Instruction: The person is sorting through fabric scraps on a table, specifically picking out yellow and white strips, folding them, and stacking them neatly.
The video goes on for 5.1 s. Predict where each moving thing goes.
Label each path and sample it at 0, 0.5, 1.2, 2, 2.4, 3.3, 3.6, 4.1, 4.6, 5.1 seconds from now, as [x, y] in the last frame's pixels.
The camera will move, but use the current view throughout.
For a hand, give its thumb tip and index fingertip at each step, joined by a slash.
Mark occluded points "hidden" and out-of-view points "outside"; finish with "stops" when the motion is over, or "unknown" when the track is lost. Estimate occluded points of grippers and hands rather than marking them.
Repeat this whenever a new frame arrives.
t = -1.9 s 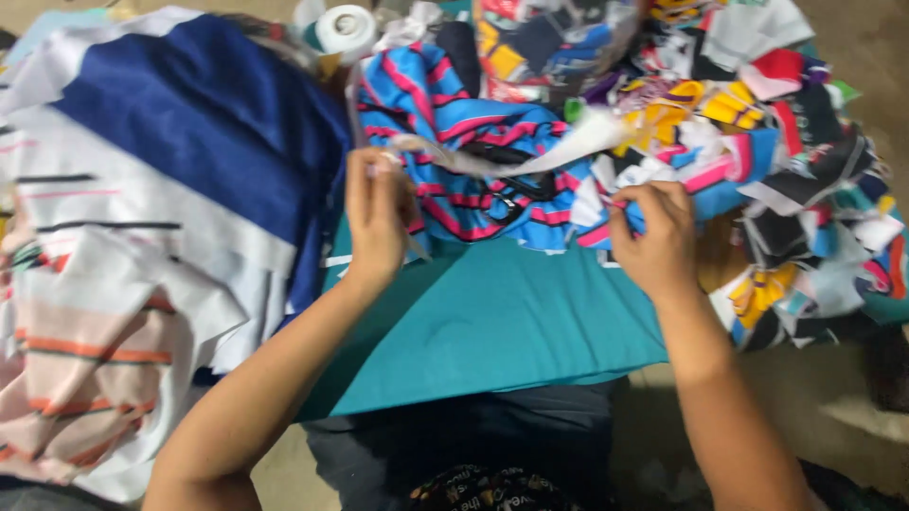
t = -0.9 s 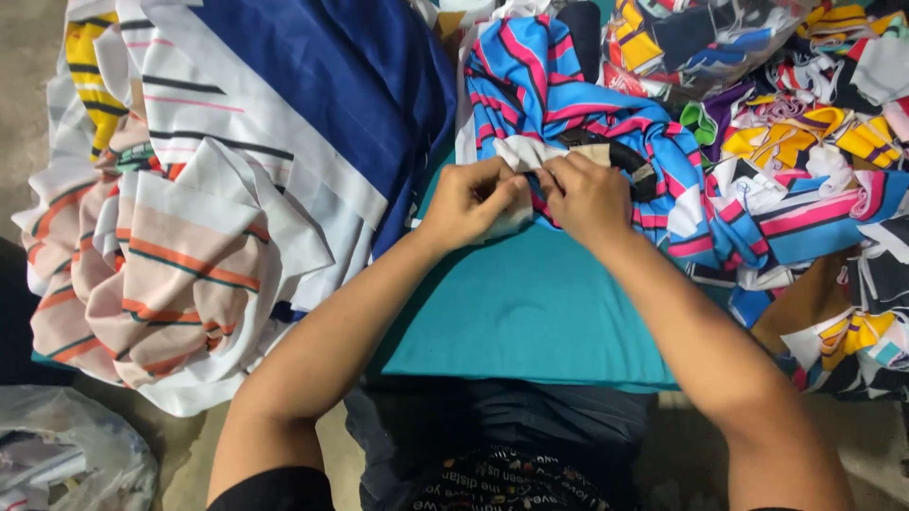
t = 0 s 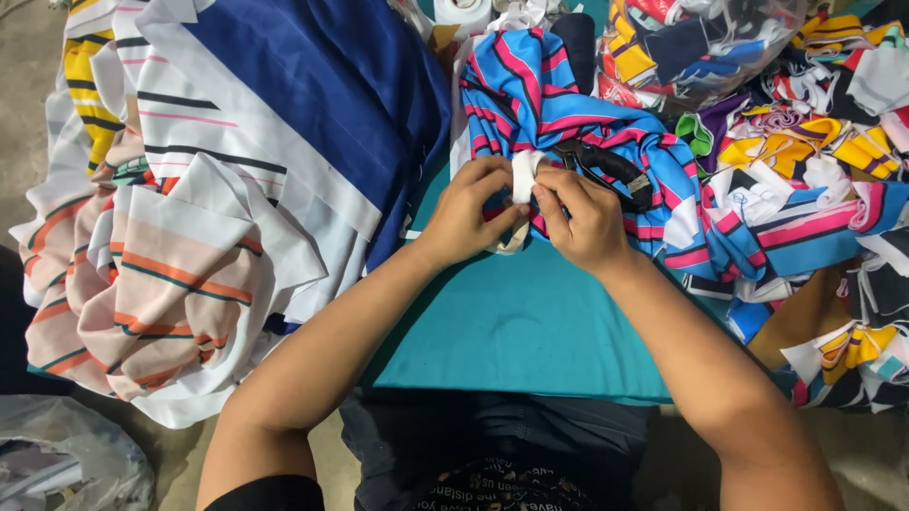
beige and white fabric strip: [523, 182] [523, 206] [556, 167] [532, 219] [548, 210] [548, 227] [527, 207] [552, 207] [548, 208] [511, 198]
left hand: [527, 210]/[519, 190] [525, 226]/[528, 223] [515, 189]/[522, 178] [526, 208]/[513, 233] [529, 227]/[515, 245] [548, 244]/[569, 207] [499, 191]/[503, 186] [545, 253]/[525, 258] [515, 228]/[537, 229] [532, 249]/[530, 169]
right hand: [534, 182]/[527, 188] [572, 152]/[566, 158] [649, 131]/[637, 131] [521, 227]/[519, 215] [574, 191]/[568, 191] [560, 232]/[530, 207] [548, 243]/[537, 235] [564, 227]/[547, 221] [558, 236]/[534, 235] [510, 228]/[505, 196]

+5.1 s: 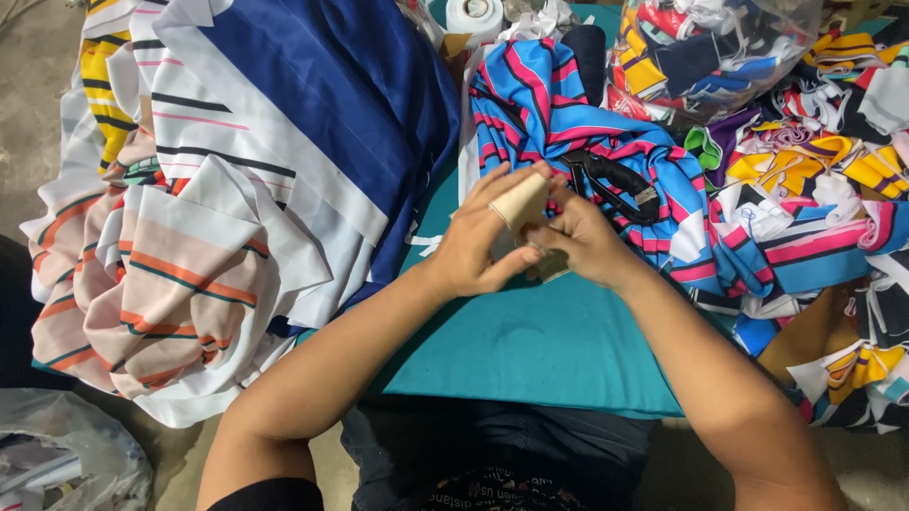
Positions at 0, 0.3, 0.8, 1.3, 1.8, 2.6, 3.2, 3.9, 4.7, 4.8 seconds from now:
beige and white fabric strip: [521, 203] [509, 198] [498, 197] [523, 213] [560, 188] [521, 224] [524, 235] [517, 226] stops
left hand: [541, 255]/[541, 175] [532, 218]/[526, 152] [464, 159]/[460, 115] [501, 159]/[505, 166] [480, 154]/[485, 195] [474, 199]/[477, 199] [527, 244]/[541, 205] [506, 222]/[501, 216] [516, 214]/[523, 215] [511, 217]/[518, 213]
right hand: [519, 233]/[514, 201] [521, 245]/[533, 268] [530, 235]/[527, 248] [529, 219]/[530, 209] [586, 176]/[582, 171] [527, 240]/[517, 231] [531, 237]/[523, 240] [535, 230]/[530, 225] [540, 229]/[536, 224] [540, 224]/[541, 217]

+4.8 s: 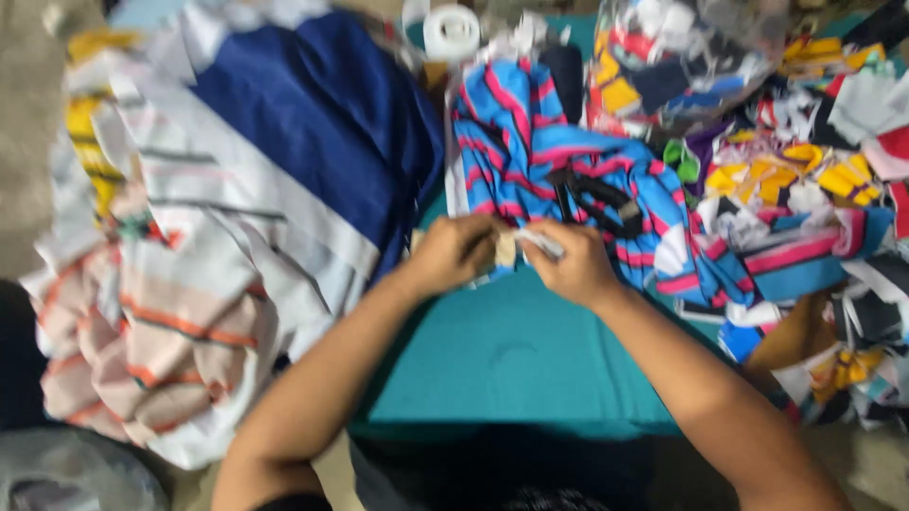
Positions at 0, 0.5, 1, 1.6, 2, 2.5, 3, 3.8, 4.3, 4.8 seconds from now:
beige and white fabric strip: [507, 247] [503, 245] [509, 249] [507, 247] [508, 240] [519, 262] [505, 251] [512, 256] stops
left hand: [496, 240]/[502, 236] [498, 234]/[506, 236] [506, 248]/[507, 244] [497, 230]/[506, 224] [485, 207]/[507, 204] [515, 250]/[527, 251] [502, 230]/[514, 231] [507, 245]/[517, 244] stops
right hand: [525, 243]/[526, 236] [521, 242]/[519, 240] [524, 240]/[517, 238] [530, 242]/[525, 229] [536, 225]/[531, 223] [528, 236]/[517, 235] [530, 233]/[523, 227] [530, 229]/[527, 220] [528, 226]/[526, 221] [523, 232]/[523, 224]

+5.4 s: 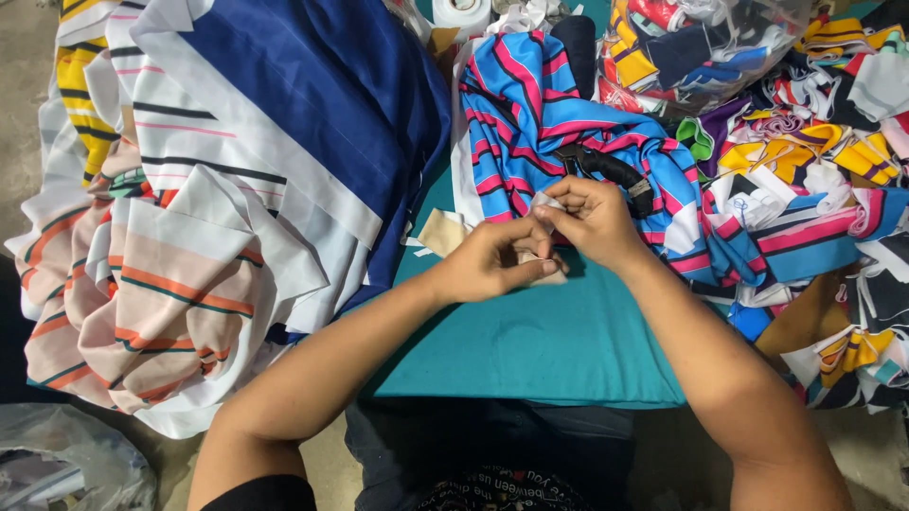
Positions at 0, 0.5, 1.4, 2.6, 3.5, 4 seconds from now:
beige and white fabric strip: [531, 255] [529, 238] [521, 233] [520, 240] stops
left hand: [559, 269]/[555, 261] [536, 224]/[529, 222] [535, 219]/[539, 202] [530, 212]/[524, 212] [532, 214]/[536, 201] [532, 216]/[539, 209]
right hand: [537, 207]/[535, 199] [536, 211]/[534, 205] [531, 231]/[533, 212] [533, 228]/[527, 215] [535, 225]/[528, 222] [535, 222]/[527, 224]

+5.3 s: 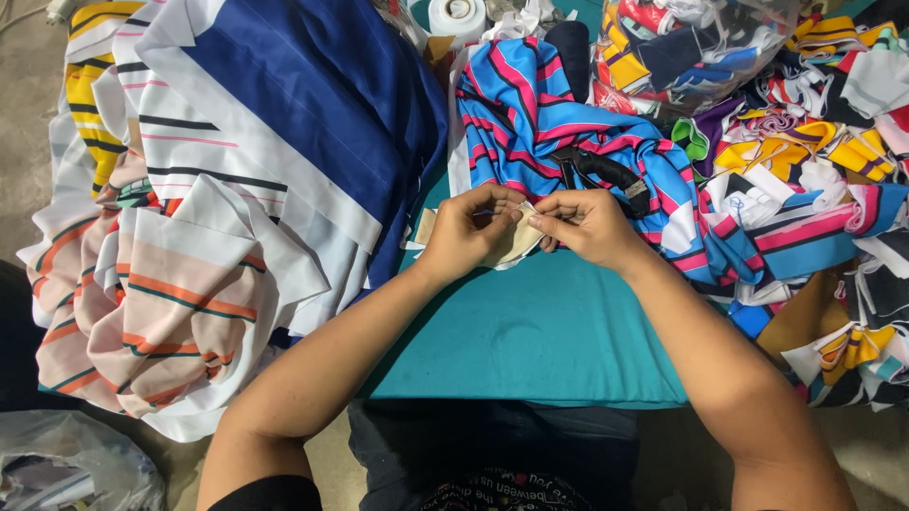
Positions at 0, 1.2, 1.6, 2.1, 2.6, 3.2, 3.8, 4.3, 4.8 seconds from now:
beige and white fabric strip: [517, 240] [553, 291] [534, 352] [547, 335] [533, 298] [522, 323] [537, 337] [525, 350] [537, 305]
left hand: [522, 211]/[528, 196] [509, 310]/[508, 311] [463, 396]/[467, 398] [465, 379]/[448, 388] [452, 300]/[438, 314] [441, 320]/[433, 305] [449, 338]/[444, 324] [440, 346]/[438, 329] [457, 316]/[450, 296]
right hand: [532, 221]/[527, 220] [615, 260]/[639, 283] [625, 302]/[618, 303] [635, 288]/[629, 289] [627, 282]/[622, 289] [626, 320]/[619, 322] [638, 324]/[636, 323] [631, 346]/[625, 348] [636, 287]/[635, 286]

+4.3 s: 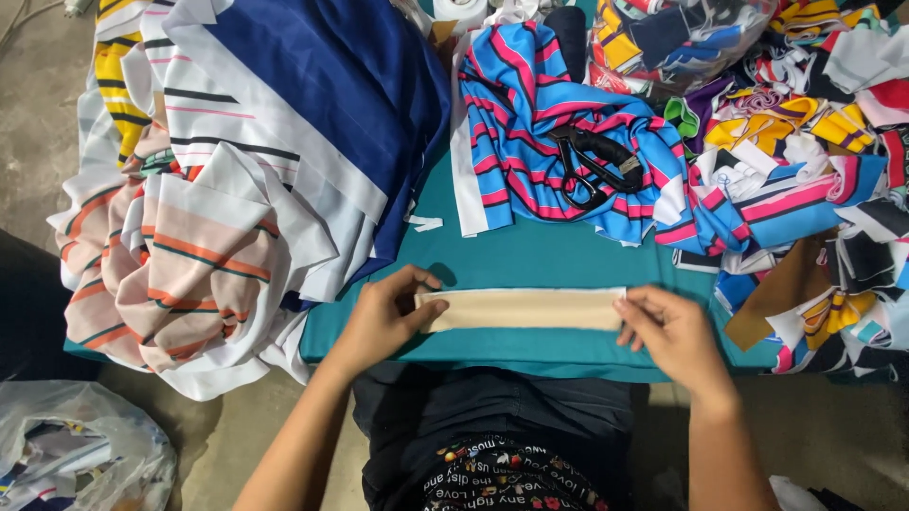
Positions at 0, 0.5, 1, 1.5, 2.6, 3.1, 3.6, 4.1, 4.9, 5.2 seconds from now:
beige and white fabric strip: [521, 309] [533, 268] [545, 274] [558, 279] [497, 286] [503, 284] [522, 282] stops
left hand: [441, 305]/[439, 288] [457, 275]/[451, 257] [460, 283]/[456, 264] [497, 267]/[483, 252] [480, 292]/[477, 282] [486, 305]/[492, 263] [495, 303]/[481, 296] [487, 290]/[484, 273] [490, 280]/[496, 267] [496, 286]/[503, 280]
right hand: [622, 308]/[616, 310] [627, 252]/[625, 251] [629, 260]/[630, 254] [644, 265]/[641, 255] [519, 273]/[516, 271] [544, 288]/[535, 272] [562, 265]/[551, 255] stops

